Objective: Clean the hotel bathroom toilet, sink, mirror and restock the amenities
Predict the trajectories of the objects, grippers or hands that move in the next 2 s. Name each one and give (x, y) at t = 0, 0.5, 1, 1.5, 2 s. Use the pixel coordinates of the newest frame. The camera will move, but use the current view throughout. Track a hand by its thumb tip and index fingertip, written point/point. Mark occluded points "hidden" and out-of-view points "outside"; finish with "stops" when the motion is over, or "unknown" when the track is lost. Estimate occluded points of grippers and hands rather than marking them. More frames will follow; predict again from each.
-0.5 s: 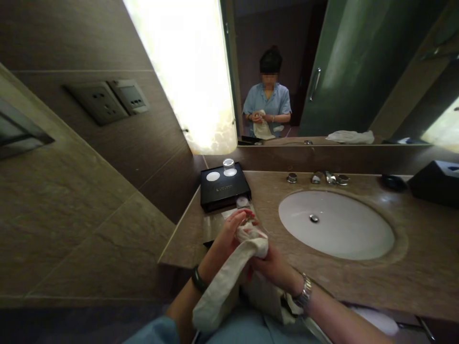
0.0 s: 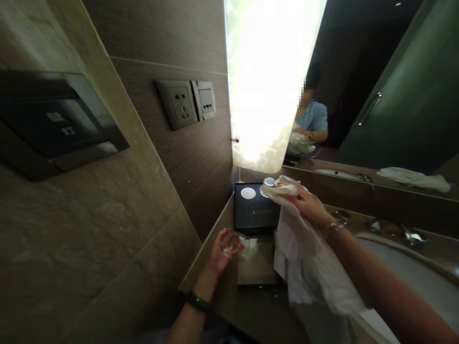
clear drinking glass: (231, 246) (236, 242) (235, 240) (239, 185) (247, 186)
white wiping cloth: (305, 253) (284, 247) (267, 245) (280, 263) (299, 289)
left hand: (227, 231)/(230, 231) (229, 228)/(233, 227) (231, 226)/(234, 226) (244, 183)/(240, 181) (251, 182)/(247, 176)
right hand: (286, 196)/(280, 187) (268, 217)/(262, 210) (246, 224)/(237, 226) unknown

